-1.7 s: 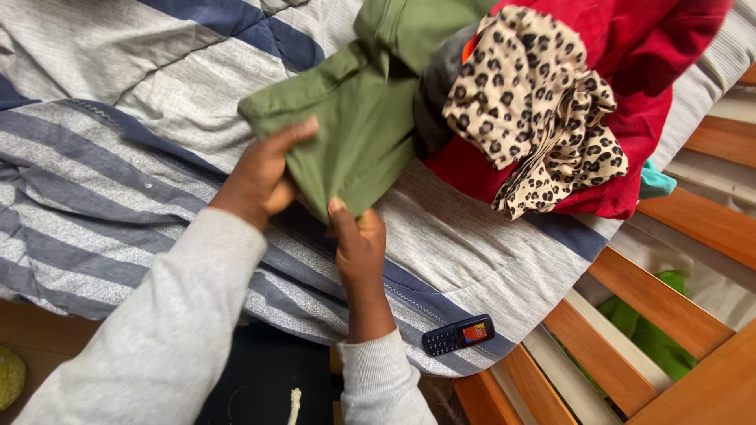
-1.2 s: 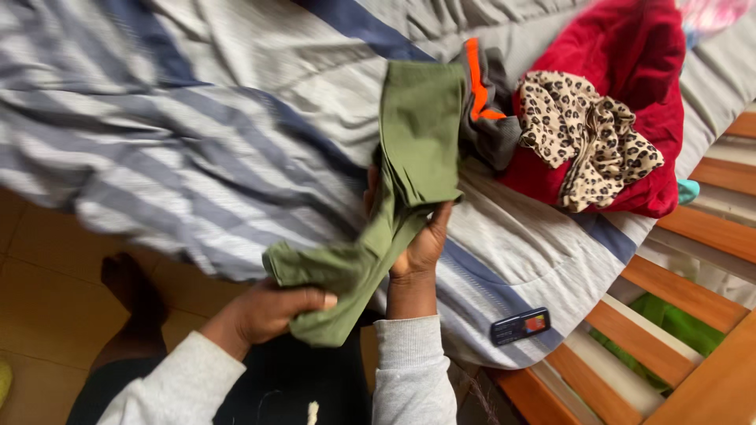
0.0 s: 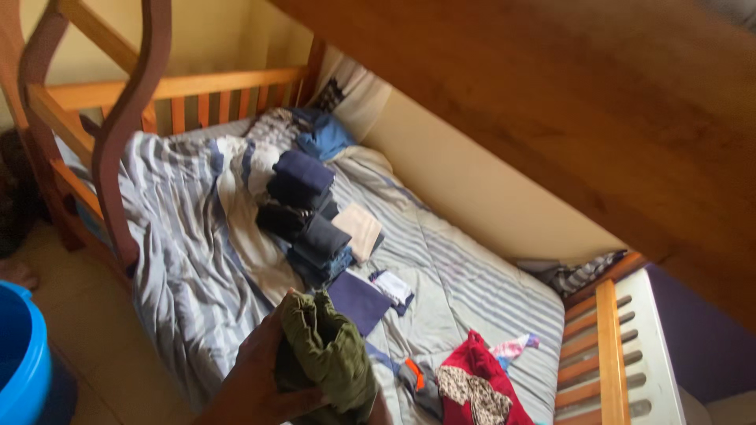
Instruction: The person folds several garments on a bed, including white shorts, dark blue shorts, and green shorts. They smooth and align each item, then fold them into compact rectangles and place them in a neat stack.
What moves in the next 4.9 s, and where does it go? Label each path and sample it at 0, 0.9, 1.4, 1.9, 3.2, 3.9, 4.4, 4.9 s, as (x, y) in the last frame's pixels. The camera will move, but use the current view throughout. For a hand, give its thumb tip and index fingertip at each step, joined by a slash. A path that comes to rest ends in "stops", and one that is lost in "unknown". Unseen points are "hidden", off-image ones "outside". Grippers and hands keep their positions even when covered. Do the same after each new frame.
olive green cargo shorts: (326, 360) (231, 283) (105, 138) outside outside (5, 27) outside (117, 140)
left hand: (322, 392)/(296, 297) (160, 285)/(168, 240) (40, 96)/(22, 60) outside outside outside outside (106, 77)/(98, 58)
right hand: (345, 388)/(361, 344) (315, 312)/(303, 264) (196, 137)/(222, 121) outside outside (89, 7)/(163, 13) (84, 68)/(126, 89) (203, 100)/(201, 122)

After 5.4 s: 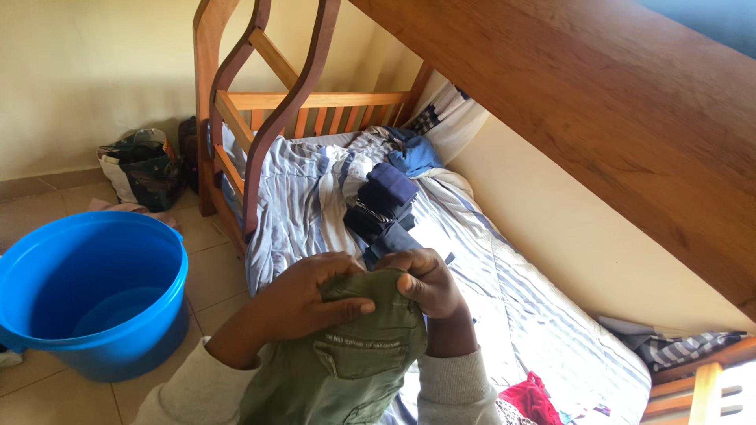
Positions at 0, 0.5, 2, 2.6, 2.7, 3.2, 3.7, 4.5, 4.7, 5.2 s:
olive green cargo shorts: (343, 352) (281, 270) (386, 283) (436, 351) (435, 348) (389, 327) (401, 331) (397, 337) (407, 337) (407, 329)
left hand: (368, 307)/(360, 288) (299, 224)/(288, 213) (348, 245)/(349, 246) (433, 340)/(434, 339) (427, 351)/(428, 348) (353, 351)/(350, 341) (394, 354)/(399, 339) (387, 329)/(378, 316) (386, 328)/(385, 321) (393, 323)/(386, 315)
right hand: (403, 279)/(392, 285) (325, 271)/(331, 250) (455, 318)/(458, 306) (474, 381)/(479, 377) (472, 382)/(477, 379) (407, 382)/(410, 370) (392, 356)/(399, 345) (425, 324)/(421, 321) (438, 338)/(442, 337) (432, 338)/(434, 340)

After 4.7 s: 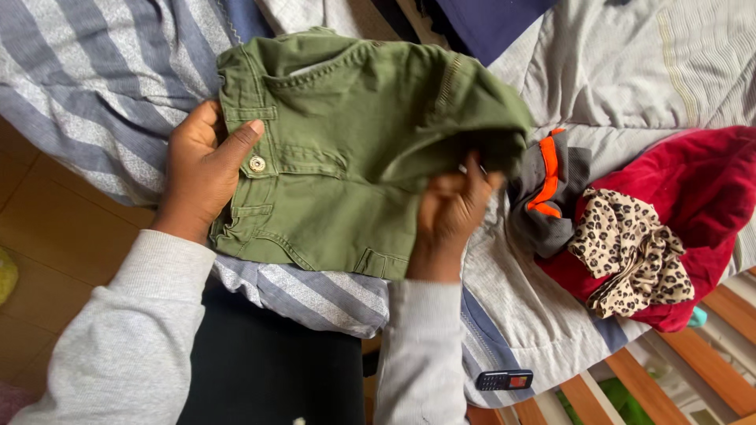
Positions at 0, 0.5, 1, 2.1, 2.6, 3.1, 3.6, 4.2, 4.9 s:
olive green cargo shorts: (354, 159) (369, 142) (360, 153) (378, 170) (360, 184) (363, 180) (371, 176) (350, 174) (352, 160)
left hand: (259, 127)/(254, 105) (305, 119)/(283, 96) (281, 162)/(265, 143) (389, 105)/(380, 73) unknown
right hand: (471, 159)/(486, 154) (456, 168)/(463, 174) (457, 170)/(461, 189) (470, 118)/(486, 120) (465, 140)/(469, 155) (492, 134)/(503, 122) (479, 131)/(504, 116) (414, 135)/(428, 104) (438, 118)/(476, 91)

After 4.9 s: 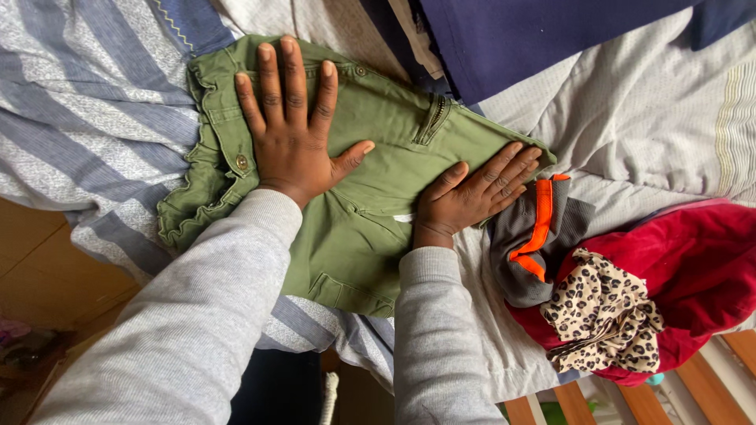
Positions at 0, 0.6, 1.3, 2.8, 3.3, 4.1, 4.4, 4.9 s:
olive green cargo shorts: (354, 183) (338, 185) (356, 188) (347, 185) (354, 187) (343, 194) (343, 197) (349, 200)
left hand: (368, 143)/(327, 65) (349, 125)/(339, 68) (427, 171)/(410, 107) (391, 260)/(406, 228) (408, 248)/(410, 228) (430, 246)/(415, 228) (445, 260)/(430, 242) (390, 237)/(402, 214)
right hand: (466, 162)/(519, 144) (358, 125)/(371, 82) (449, 170)/(476, 140) (432, 274)/(442, 276) (465, 282)/(461, 280) (436, 304)/(444, 302) (409, 327)/(415, 312) (438, 306)/(447, 298)

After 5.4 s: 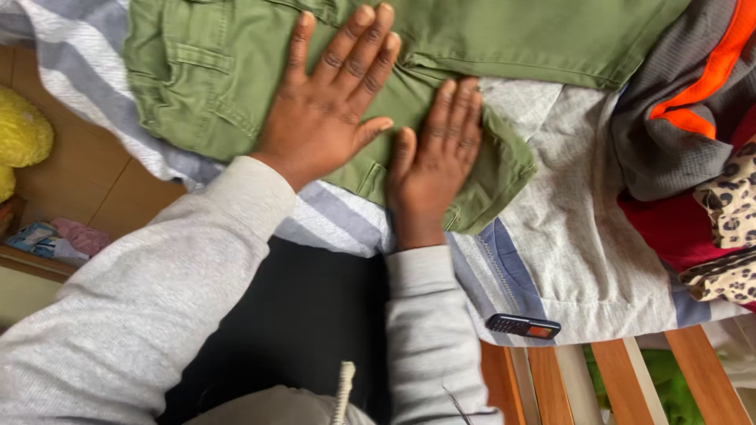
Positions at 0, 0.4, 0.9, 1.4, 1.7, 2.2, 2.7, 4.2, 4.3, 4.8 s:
olive green cargo shorts: (384, 59) (388, 71) (396, 70) (379, 84) (378, 116) (397, 130) (398, 115) (369, 72) (366, 70) (352, 64)
left hand: (391, 125)/(389, 32) (342, 68)/outside (348, 88)/(317, 9) (398, 90)/(413, 21) (359, 79)/outside (455, 65)/outside unknown
right hand: (403, 126)/(451, 83) (446, 141)/(508, 122) (463, 157)/(517, 130) (376, 64)/outside (499, 64)/(573, 8) (504, 37)/outside (589, 36)/outside (390, 160)/(413, 122) (401, 159)/(423, 121) (430, 166)/(454, 134)

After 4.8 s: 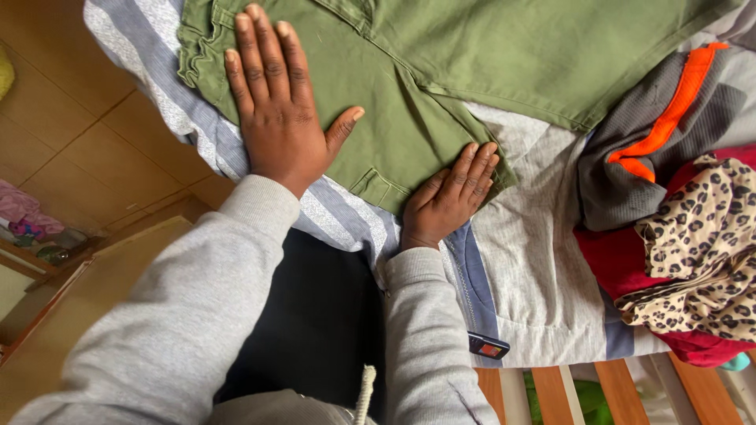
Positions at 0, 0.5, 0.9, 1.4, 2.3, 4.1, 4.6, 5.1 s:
olive green cargo shorts: (396, 65) (402, 63) (392, 65) (384, 70) (369, 77) (386, 107) (413, 88) (400, 142)
left hand: (362, 102)/(281, 26) (343, 70)/outside (337, 62)/outside (366, 174)/(381, 123) (360, 137)/(331, 59) (403, 38)/(364, 3) unknown
right hand: (448, 171)/(474, 144) (448, 172)/(475, 145) (446, 170)/(469, 141) (438, 173)/(460, 144) (401, 172)/(437, 152) (505, 69)/(549, 24) (656, 49)/(711, 12) (583, 233)/(589, 230)

